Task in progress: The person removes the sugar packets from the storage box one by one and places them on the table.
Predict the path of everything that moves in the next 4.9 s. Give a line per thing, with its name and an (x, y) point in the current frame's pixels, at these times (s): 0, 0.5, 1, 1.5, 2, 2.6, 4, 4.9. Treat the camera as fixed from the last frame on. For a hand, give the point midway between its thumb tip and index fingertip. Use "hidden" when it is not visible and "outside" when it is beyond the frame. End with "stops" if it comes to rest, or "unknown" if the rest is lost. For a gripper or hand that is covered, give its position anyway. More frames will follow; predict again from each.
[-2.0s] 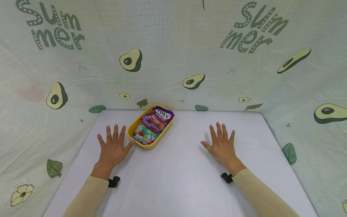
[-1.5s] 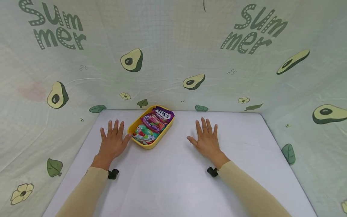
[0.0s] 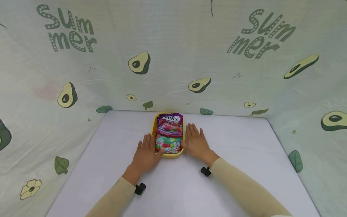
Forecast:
yellow plastic tray: (169, 136) (179, 145) stops
purple Fox's berries candy packet: (170, 125) (179, 134) (180, 134) (180, 135) (180, 135) (176, 134) (189, 122) (208, 128)
teal Fox's mint candy packet: (169, 143) (178, 154) stops
right hand: (185, 134) (194, 146) (196, 137) (188, 124) (190, 125) (182, 123) (192, 122) (211, 124)

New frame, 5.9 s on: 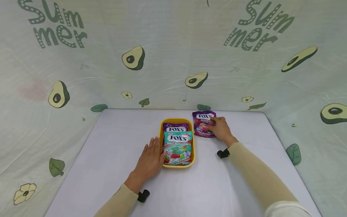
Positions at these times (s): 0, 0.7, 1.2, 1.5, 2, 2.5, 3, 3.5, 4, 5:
teal Fox's mint candy packet: (178, 148) (178, 148) (177, 148) (175, 149) (175, 149) (172, 146) (173, 146) (174, 139) (191, 123) (230, 114)
right hand: (211, 123) (185, 132) (183, 138) (181, 137) (178, 147) (175, 144) (173, 148) (177, 138) (195, 123) (237, 111)

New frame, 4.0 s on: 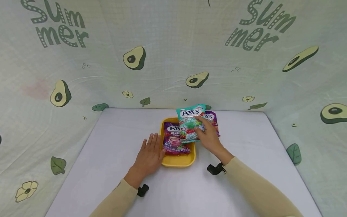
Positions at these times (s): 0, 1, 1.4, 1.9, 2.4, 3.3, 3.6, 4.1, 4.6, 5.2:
teal Fox's mint candy packet: (191, 123) (231, 114) (230, 120) (226, 124) stops
purple Fox's berries candy packet: (176, 139) (176, 139) (176, 139) (176, 139) (176, 139) (176, 139) (176, 139) (168, 139) (167, 139) (165, 136)
right hand: (196, 123) (238, 111) (237, 117) (232, 120) (234, 122) (225, 119) (202, 118) (179, 128) (176, 134) (179, 126)

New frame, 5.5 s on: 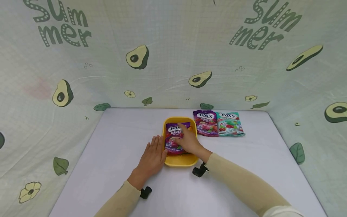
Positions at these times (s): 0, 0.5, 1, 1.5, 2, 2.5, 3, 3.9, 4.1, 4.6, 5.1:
purple Fox's berries candy packet: (178, 139) (179, 134) (195, 125) (216, 126) (216, 143) (213, 151) stops
right hand: (177, 132) (182, 126) (200, 117) (222, 119) (222, 134) (215, 144) (214, 146) (219, 137) (207, 128) (181, 129) (179, 134)

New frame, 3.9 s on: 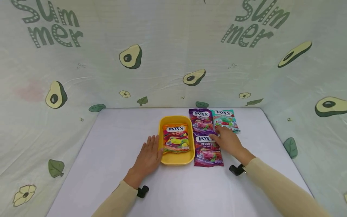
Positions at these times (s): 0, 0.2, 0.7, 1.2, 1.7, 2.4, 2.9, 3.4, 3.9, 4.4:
orange Fox's fruits candy packet: (176, 138) (176, 138) (176, 139) (175, 138) (175, 140) (174, 136) (173, 130) (171, 131) (175, 132) (186, 121)
right hand: (214, 135) (202, 126) (176, 127) (174, 132) (176, 136) (175, 123) (175, 124) (173, 134) (176, 132) (187, 121)

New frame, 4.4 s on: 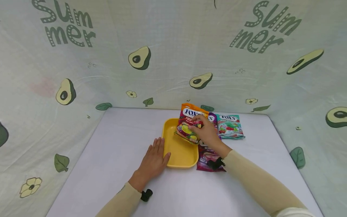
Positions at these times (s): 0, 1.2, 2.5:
orange Fox's fruits candy packet: (191, 124) (244, 139) (240, 154)
right hand: (192, 124) (248, 135) (243, 149)

